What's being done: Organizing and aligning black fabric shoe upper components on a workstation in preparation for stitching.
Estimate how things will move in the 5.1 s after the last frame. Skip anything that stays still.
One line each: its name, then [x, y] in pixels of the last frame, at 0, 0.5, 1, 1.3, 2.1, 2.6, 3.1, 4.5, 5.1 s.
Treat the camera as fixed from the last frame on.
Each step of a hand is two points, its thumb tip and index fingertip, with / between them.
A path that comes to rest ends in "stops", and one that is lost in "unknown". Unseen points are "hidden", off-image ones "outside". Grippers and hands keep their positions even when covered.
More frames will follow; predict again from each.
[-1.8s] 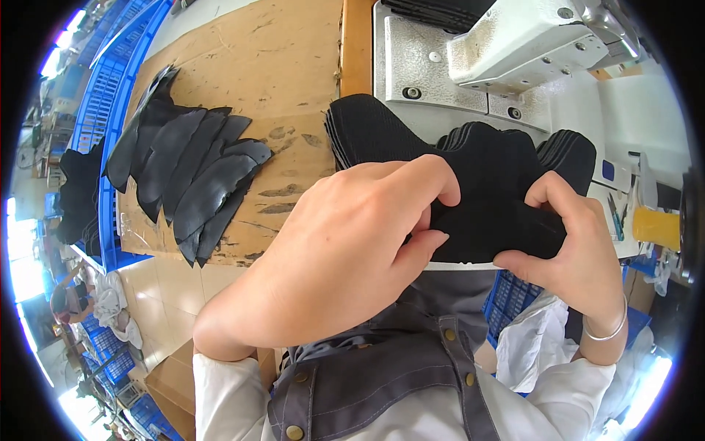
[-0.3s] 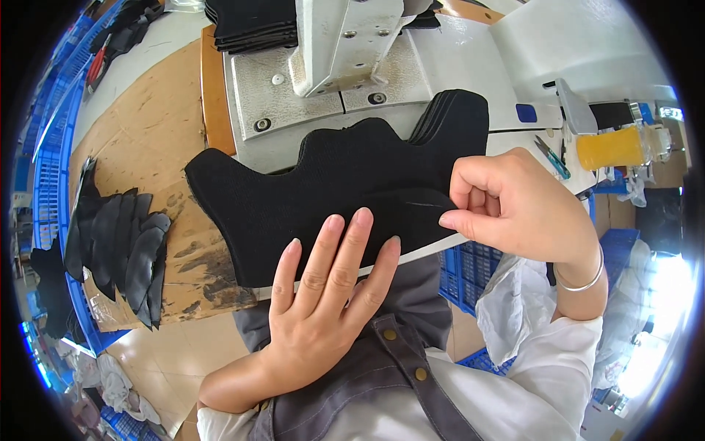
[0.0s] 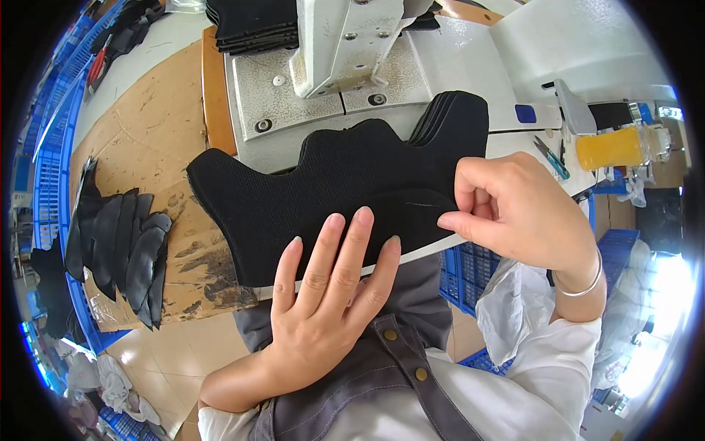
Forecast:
left hand: [363, 273]/[386, 240] [383, 270]/[390, 239] [367, 248]/[348, 169] [366, 251]/[349, 171] [359, 258]/[354, 173] [360, 257]/[357, 174] [362, 255]/[358, 175] [354, 235]/[353, 177] [374, 243]/[362, 174]
right hand: [450, 220]/[478, 211] [446, 229]/[472, 213] [471, 219]/[485, 190] [421, 237]/[415, 191] [434, 205]/[438, 195] [450, 204]/[454, 193] [440, 202]/[440, 196] [464, 207]/[471, 201] [453, 202]/[456, 197]

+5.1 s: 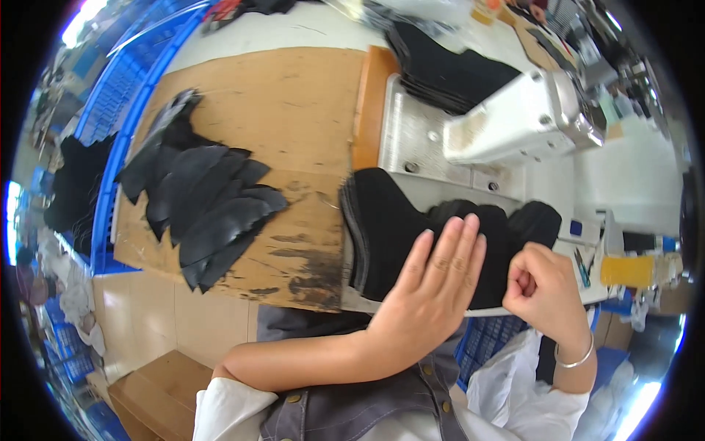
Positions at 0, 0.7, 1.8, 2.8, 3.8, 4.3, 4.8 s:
large black fabric shoe upper: [441, 237] [469, 227] [452, 255] [456, 253] [456, 252] [461, 250] [463, 254]
small black patch with a scratch: [493, 276] [493, 276] [493, 276] [493, 276] [505, 291] [581, 279] [574, 244]
left hand: [452, 294]/[470, 240] [479, 293]/[477, 243] [395, 305]/[404, 231] [402, 304]/[409, 254] [408, 306]/[430, 265] [406, 308]/[414, 254] [402, 303]/[415, 255]
right hand: [514, 282]/[521, 279] [517, 313]/[532, 262] [505, 290]/[508, 267] [652, 295]/[650, 293] [511, 297]/[514, 282] [586, 276]/[591, 255] [567, 252]/[585, 222]

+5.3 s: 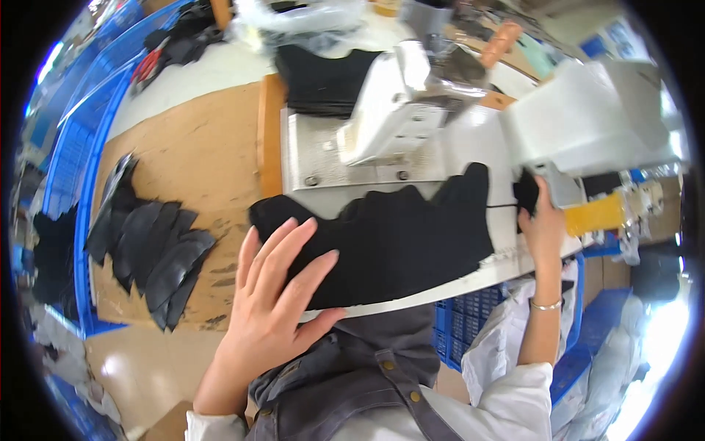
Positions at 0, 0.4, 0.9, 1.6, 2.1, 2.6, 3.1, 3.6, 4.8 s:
small black curved patch: [174, 271] [174, 271] [170, 267] [152, 265] [81, 337] [127, 318] [372, 292] [419, 263] [414, 265]
left hand: [332, 307]/[324, 256] [188, 261]/[174, 244] [212, 255]/[201, 247] [160, 246]/[155, 248] [82, 353]/[83, 348] [117, 314]/[115, 302] [342, 290]/[323, 210] [399, 283]/[369, 267] [393, 289]/[358, 276]
right hand: [529, 212]/[537, 174] [536, 223]/[535, 203] [268, 241]/[247, 232] [236, 231]/[234, 229] [230, 235]/[235, 223] [226, 306]/[169, 232] [412, 308]/[368, 274] [434, 278]/[435, 247] [427, 287]/[431, 252]

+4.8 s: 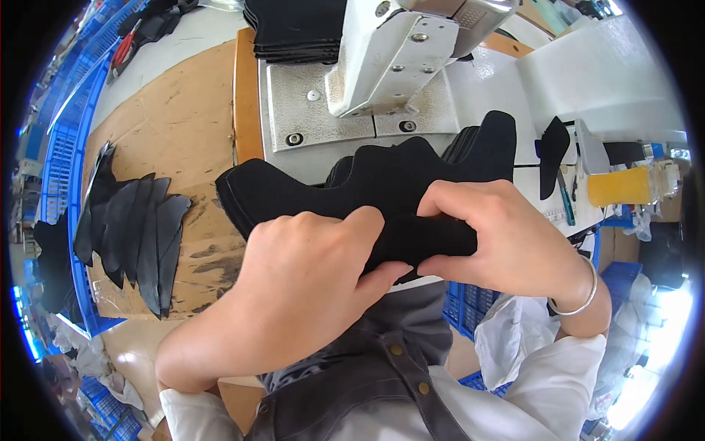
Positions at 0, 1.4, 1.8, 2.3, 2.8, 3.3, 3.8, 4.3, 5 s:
large black fabric shoe upper: [386, 193] [386, 193] [386, 193] [395, 194] [401, 201] [404, 204] [413, 197] [436, 228] outside
small black curved patch: [413, 240] [447, 227] [447, 227] [447, 227] [447, 227] [447, 227] [440, 222] [465, 255] hidden
left hand: [389, 268]/[344, 256] [393, 291]/[423, 245] [387, 286]/[425, 249] [392, 279]/[395, 212] [367, 279]/[337, 199] [378, 272]/[358, 195] [358, 243]/[376, 190] [279, 269]/[342, 201] [176, 12]/outside
right hand: [432, 264]/[436, 221] [475, 225]/[498, 221] [475, 228]/[495, 223] [412, 273]/[420, 184] [615, 156]/[608, 166] [458, 235]/[465, 172] [460, 221]/[444, 171] [539, 105]/[542, 120] [584, 248]/[585, 221]

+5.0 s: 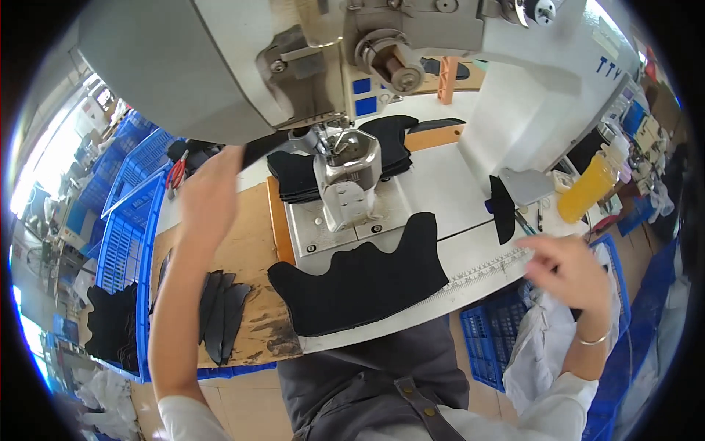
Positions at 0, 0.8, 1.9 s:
large black fabric shoe upper: [262, 148] [296, 172] [216, 217]
left hand: [232, 173]/[241, 145] [296, 187]/[296, 171] [187, 328]/[178, 322]
right hand: [534, 265]/[527, 245] [461, 275]/[454, 266] [186, 323]/[175, 304]

